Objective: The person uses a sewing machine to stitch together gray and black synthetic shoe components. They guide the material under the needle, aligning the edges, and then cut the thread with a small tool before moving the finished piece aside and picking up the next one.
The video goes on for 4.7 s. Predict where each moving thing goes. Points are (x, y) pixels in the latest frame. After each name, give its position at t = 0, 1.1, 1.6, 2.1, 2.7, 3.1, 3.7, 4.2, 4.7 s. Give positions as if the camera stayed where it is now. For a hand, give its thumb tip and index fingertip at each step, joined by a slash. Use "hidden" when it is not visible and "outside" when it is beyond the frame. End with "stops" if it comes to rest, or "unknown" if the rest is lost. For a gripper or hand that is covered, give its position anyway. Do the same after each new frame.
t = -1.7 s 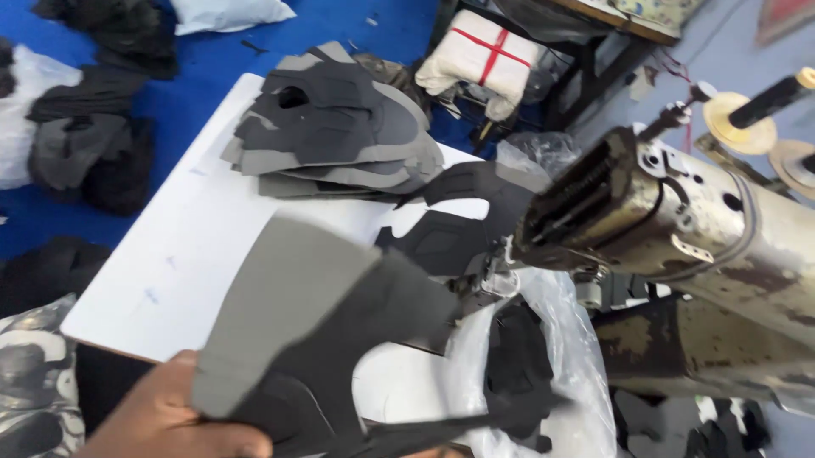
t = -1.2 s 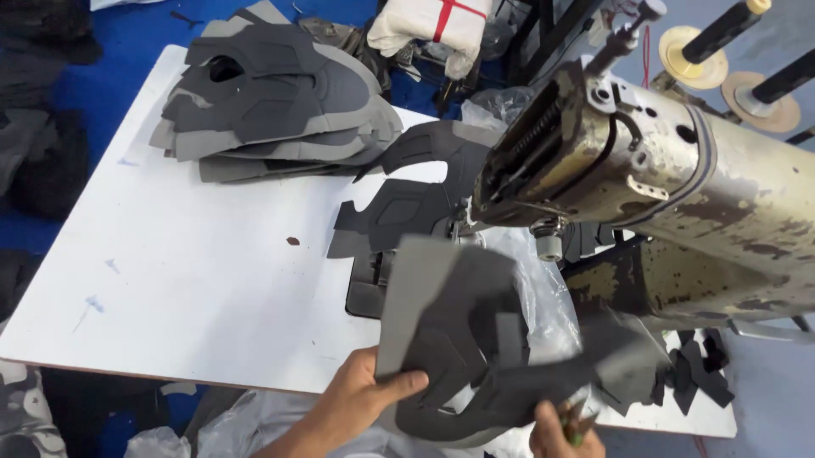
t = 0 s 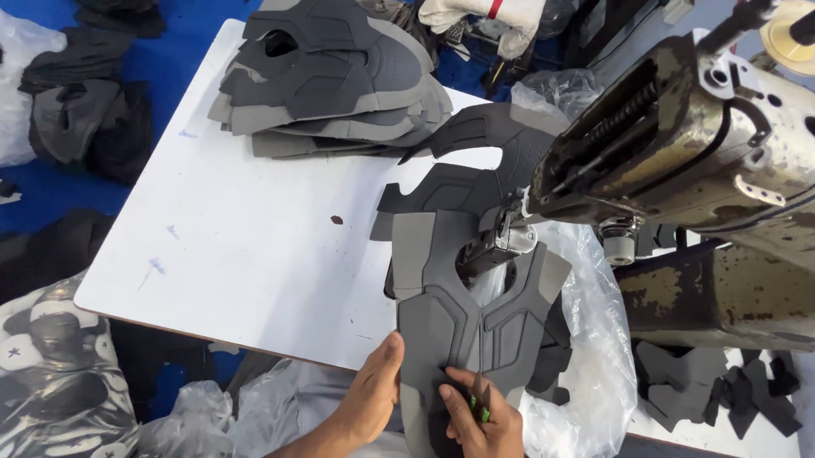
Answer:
gray and black shoe upper: (465, 338) (463, 341) (462, 341) (463, 342) (471, 346) stops
green-handled thread snips: (480, 399) (491, 391) (492, 394) (494, 398) (552, 404) (554, 416) (559, 418) (558, 419) (559, 411)
left hand: (390, 341)/(415, 362) (431, 375)/(425, 345) (437, 399)/(432, 356) (449, 384)/(449, 374) (444, 371)/(440, 367) stops
right hand: (448, 392)/(451, 375) (460, 394)/(467, 372) (460, 389)/(465, 375) (466, 393)/(471, 374) (519, 389)/(527, 380) (522, 400)/(536, 403) (528, 398)/(542, 404) (526, 401)/(542, 410) (526, 390)/(538, 388)

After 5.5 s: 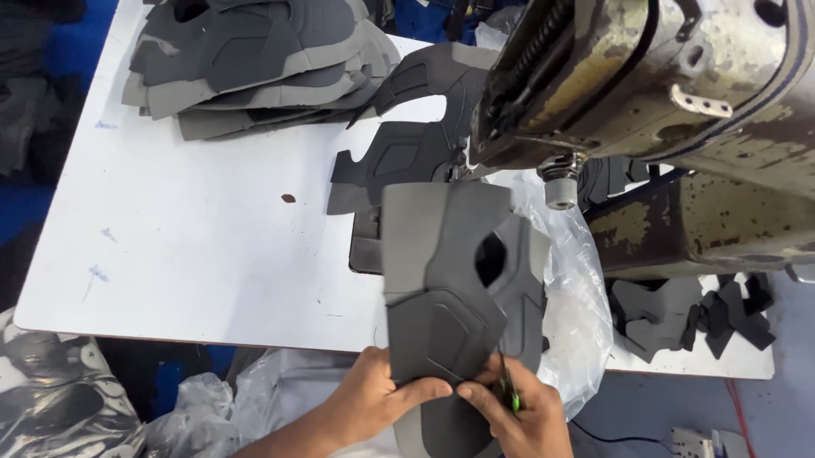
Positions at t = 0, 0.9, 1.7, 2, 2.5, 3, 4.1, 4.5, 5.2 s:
gray and black shoe upper: (456, 316) (475, 330) (468, 313) (466, 303) (459, 263) (460, 234) (459, 210) (425, 219) (415, 223)
green-handled thread snips: (509, 387) (524, 402) (512, 379) (513, 379) (512, 326) (523, 285) (519, 221) (486, 221) (489, 215)
left hand: (447, 389)/(440, 368) (452, 352)/(433, 349) (430, 288)/(406, 305) (434, 282)/(415, 294) (436, 231)/(415, 245) (439, 195)/(427, 206) (432, 201)/(425, 180) (434, 171)/(453, 164) (422, 210)/(434, 164)
right hand: (467, 389)/(476, 369) (479, 399)/(529, 338) (469, 384)/(507, 320) (468, 378)/(512, 315) (467, 335)/(512, 270) (475, 290)/(519, 229) (477, 235)/(491, 240) (439, 225)/(464, 188) (454, 213)/(464, 184)

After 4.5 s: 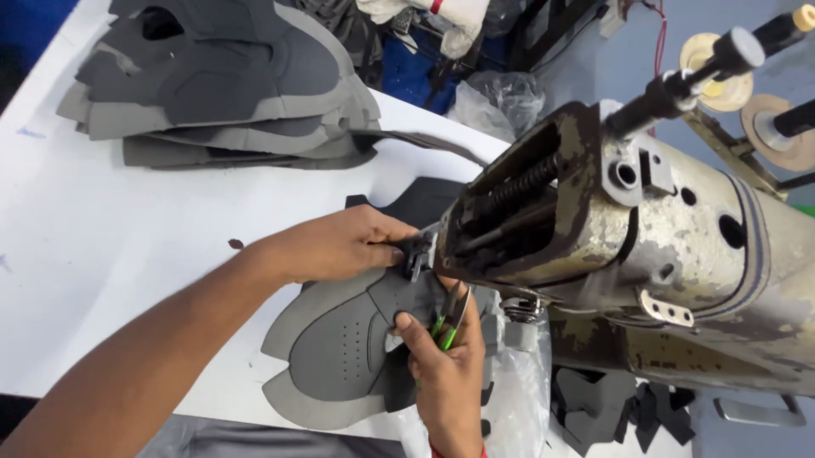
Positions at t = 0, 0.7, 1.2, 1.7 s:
gray and black shoe upper: (388, 305) (377, 310) (376, 305) (400, 291)
left hand: (407, 259)/(428, 251) (387, 309)/(409, 248) (384, 299)/(416, 245) (399, 269)/(424, 224)
right hand: (402, 315)/(435, 275) (420, 306)/(435, 271) (427, 298)/(436, 276) unknown

